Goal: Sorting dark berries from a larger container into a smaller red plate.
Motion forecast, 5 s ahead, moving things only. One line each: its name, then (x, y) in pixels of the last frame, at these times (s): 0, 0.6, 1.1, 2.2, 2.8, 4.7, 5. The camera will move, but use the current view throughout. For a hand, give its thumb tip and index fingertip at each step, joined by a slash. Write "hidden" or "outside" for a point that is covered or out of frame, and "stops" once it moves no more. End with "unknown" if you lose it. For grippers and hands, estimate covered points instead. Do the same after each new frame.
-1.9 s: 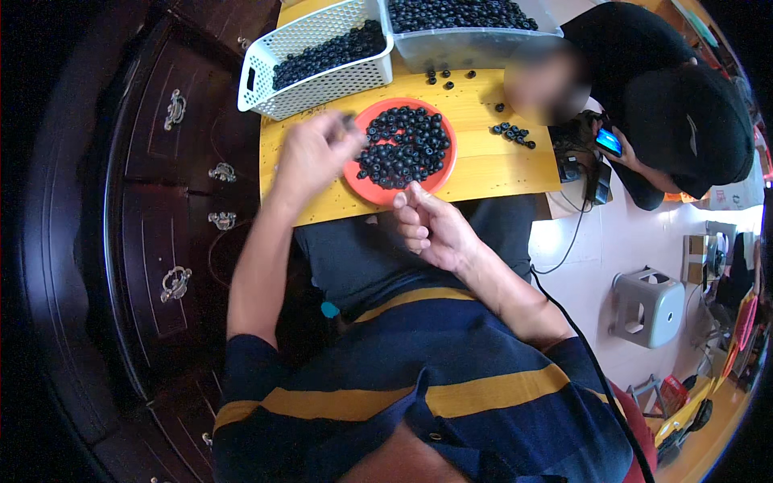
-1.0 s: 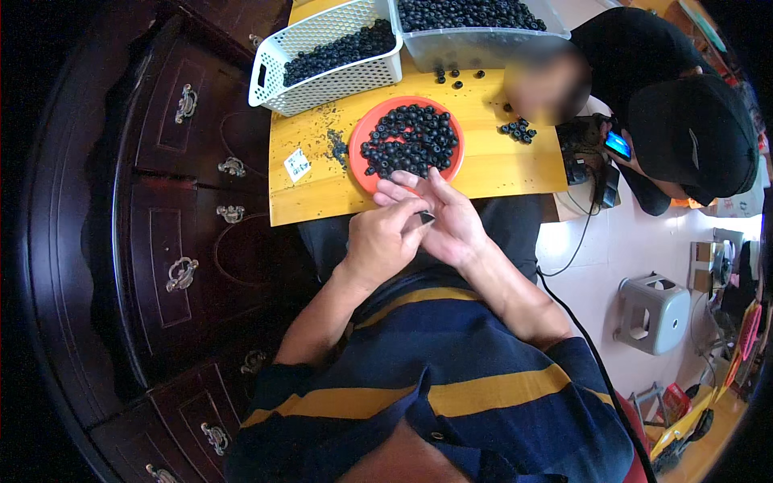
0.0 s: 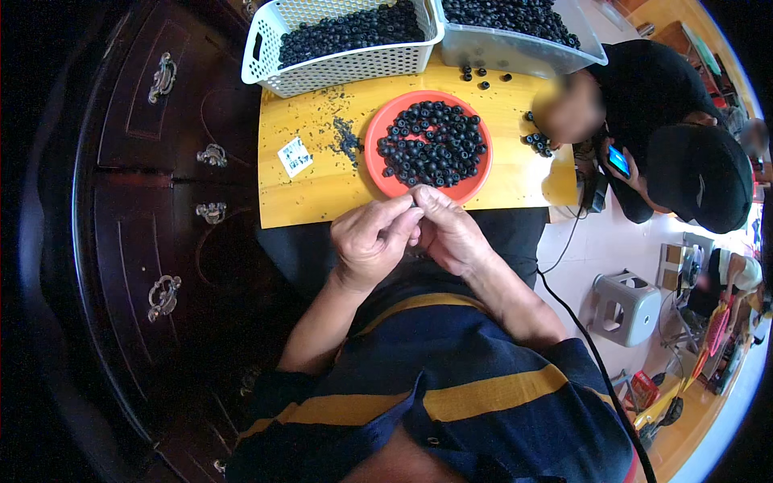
small knife with turquoise handle: (398, 237) (405, 238) (396, 238) (384, 234) (404, 241) (308, 164) (308, 164)
dark berry: hidden (446, 211) (451, 229) (436, 225) hidden (507, 205) (521, 199)
left hand: (413, 210)/(410, 198) (448, 233)/(420, 223) (465, 246)/(426, 225) (451, 244)/(422, 232) (439, 225)/(444, 209) (448, 176)/(452, 156) (499, 190)/(504, 155)
right hand: (427, 188)/(410, 205) (463, 195)/(440, 210) (467, 215)/(441, 223) (453, 208)/(440, 225) (454, 192)/(446, 213) (517, 194)/(503, 202) (535, 192)/(518, 192)

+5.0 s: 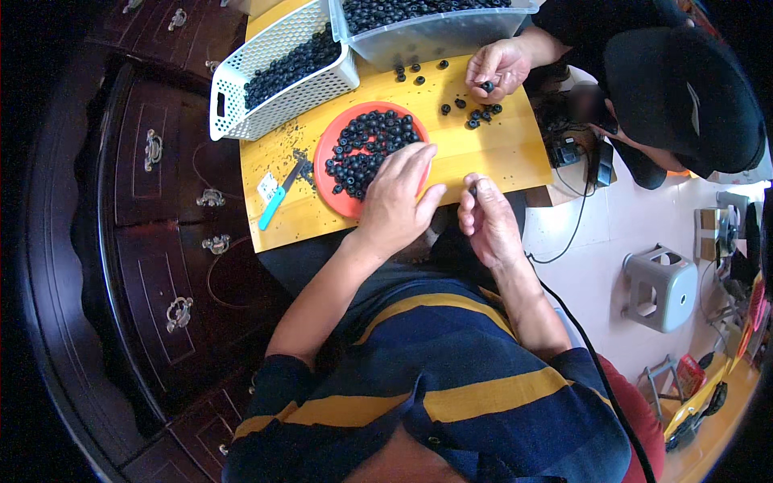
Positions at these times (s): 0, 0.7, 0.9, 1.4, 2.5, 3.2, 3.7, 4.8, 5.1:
dark berry: (472, 190) (556, 186) (573, 183) (552, 165) hidden hidden hidden hidden hidden
small bunch of dark berries: (481, 115) (481, 115) (481, 115) hidden hidden (585, 216) (377, 77) hidden hidden
left hand: (438, 186)/(433, 149) (492, 168)/(464, 117) (491, 147)/(459, 102) (505, 134)/(483, 90) (566, 191)/(580, 168) (580, 241)/(592, 198) (390, 269)/(384, 244) (293, 191)/(282, 187) (289, 196)/(280, 191)
right hand: (487, 179)/(469, 183) (571, 171)/(559, 164) (585, 169)/(576, 159) (575, 153)/(550, 137) (567, 154)/(548, 131) (609, 187)/(598, 173) (382, 51)/(343, 57) (379, 173)/(365, 159) (375, 171)/(363, 160)

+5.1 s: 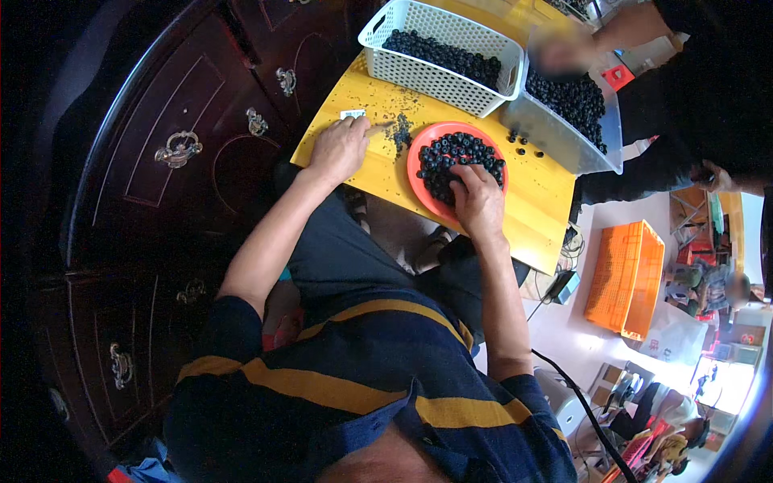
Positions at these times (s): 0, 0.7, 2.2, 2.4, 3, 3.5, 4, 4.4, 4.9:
small knife with turquoise handle: (360, 133) (421, 187) (413, 204) (418, 207) (414, 229) (415, 231) (409, 236) (411, 234) (408, 229)
dark berry: hidden (473, 205) (457, 219) (455, 221) (448, 225) (450, 221) (440, 225) stops
left hand: (365, 142)/(361, 132) (436, 189)/(430, 195) (433, 208)/(429, 208) (439, 217)/(434, 211) (445, 222)/(434, 222) (444, 218)/(435, 218) stops
right hand: (459, 184)/(458, 170) (488, 202)/(470, 194) (452, 226)/(452, 212) (454, 228)/(455, 212) (452, 231)/(450, 219) (450, 231)/(448, 217) (443, 231)/(441, 218) (444, 230)/(445, 217) (449, 230)/(443, 220)

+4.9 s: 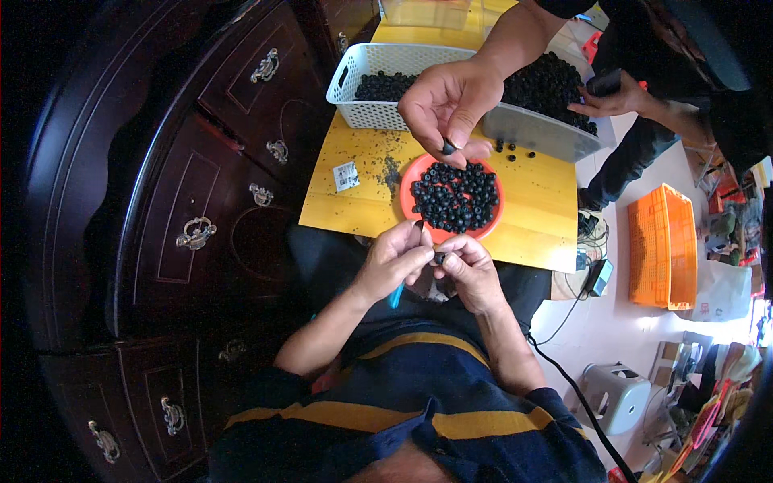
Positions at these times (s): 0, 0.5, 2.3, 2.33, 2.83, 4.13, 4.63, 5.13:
small knife with turquoise handle: (406, 266) (414, 266) (409, 256) (408, 256) (410, 263) (380, 106) (395, 191) (395, 196)
dark berry: (438, 257) (444, 255) (446, 252) (446, 251) (455, 239) hidden hidden hidden
left hand: (433, 250)/(428, 250) (442, 261)/(449, 241) (449, 264)/(429, 255) (449, 263)/(431, 252) (444, 257)/(457, 237) (402, 121)/(387, 105) (411, 202)/(398, 181) (412, 204)/(398, 182)
right hand: (447, 257)/(441, 248) (455, 248)/(446, 242) (458, 244)/(453, 244) (458, 244)/(453, 244) (468, 241)/(459, 234) (476, 186)/(490, 164) (453, 190)/(469, 163) (448, 190)/(463, 169)

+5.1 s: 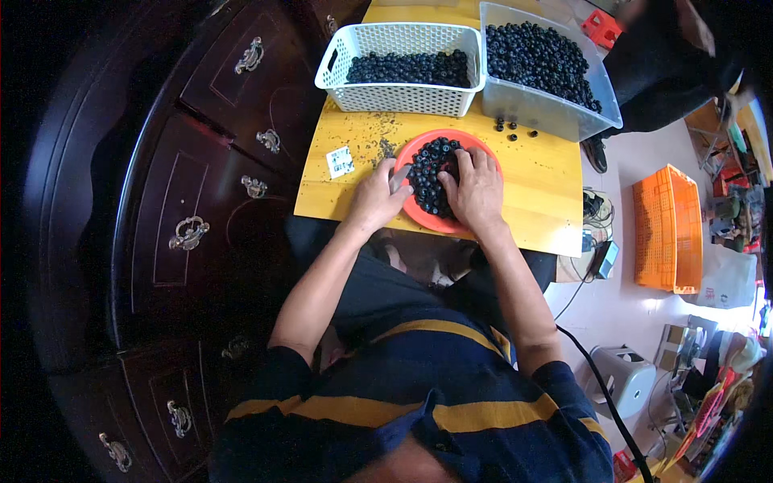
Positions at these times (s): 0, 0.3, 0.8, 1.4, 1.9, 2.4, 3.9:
small knife with turquoise handle: (393, 181) (395, 182) (395, 184) (385, 180) (413, 210) (404, 198) (416, 240)
handful of dark berries: hidden hidden hidden (468, 176) (450, 207) (451, 218) hidden
left hand: (410, 188)/(395, 166) (409, 189)/(394, 166) (408, 191)/(394, 167) (404, 177)/(390, 164) (444, 211)/(438, 195) (436, 206)/(433, 198) (452, 232)/(454, 214)
right hand: (447, 173)/(462, 150) (452, 172)/(463, 155) (458, 164)/(466, 156) (479, 149)/(457, 146) (465, 185)/(437, 178) (463, 191)/(443, 184) (468, 218)/(447, 219)

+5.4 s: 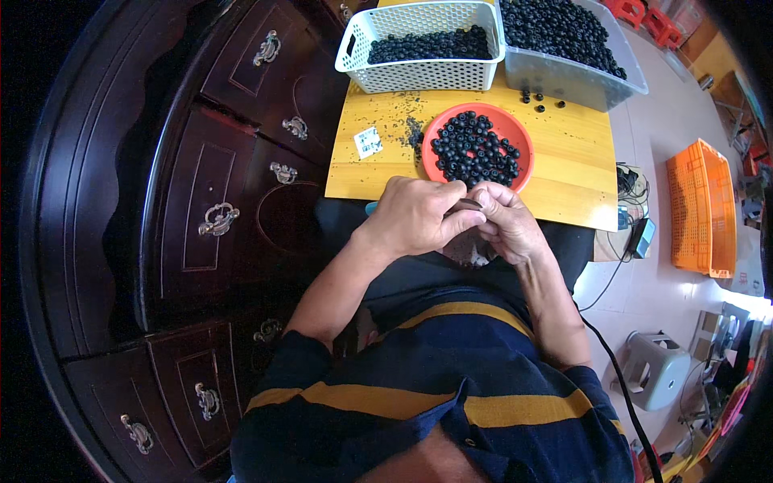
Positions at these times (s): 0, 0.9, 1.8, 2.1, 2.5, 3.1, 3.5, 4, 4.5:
small knife with turquoise handle: (425, 206) (437, 202) (432, 206) (429, 207) (443, 214) (446, 204) (424, 94) (459, 181) (450, 177)
left hand: (479, 219)/(450, 208) (468, 200)/(456, 197) (484, 219)/(460, 201) (480, 220)/(458, 208) (481, 215)/(474, 197) (478, 202)/(484, 188) (447, 103)/(431, 95) (479, 189)/(488, 170) (469, 180)/(473, 169)
right hand: (481, 191)/(473, 201) (488, 186)/(478, 200) (484, 185)/(471, 203) (482, 187)/(475, 206) (488, 180)/(478, 203) (490, 177)/(480, 189) (494, 173)/(472, 183) (509, 166)/(479, 160) (489, 178)/(474, 176)

